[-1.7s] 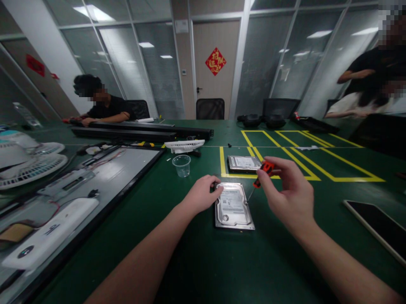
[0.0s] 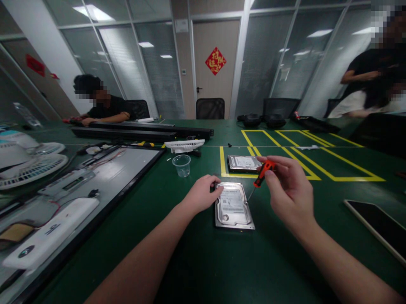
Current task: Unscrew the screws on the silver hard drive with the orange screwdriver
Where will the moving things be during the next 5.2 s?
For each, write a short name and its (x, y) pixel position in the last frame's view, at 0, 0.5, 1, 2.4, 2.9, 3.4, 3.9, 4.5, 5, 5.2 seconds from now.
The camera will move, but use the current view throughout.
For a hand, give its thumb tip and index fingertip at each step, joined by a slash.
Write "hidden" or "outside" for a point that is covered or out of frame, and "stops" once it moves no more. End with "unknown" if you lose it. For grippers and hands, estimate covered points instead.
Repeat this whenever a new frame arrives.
right hand: (264, 172)/(264, 159) (260, 174)/(265, 159) (258, 174)/(266, 161) (261, 173)/(263, 157) (257, 175)/(264, 160) (254, 179)/(263, 160) (260, 181)/(262, 161) (254, 183)/(261, 160) stops

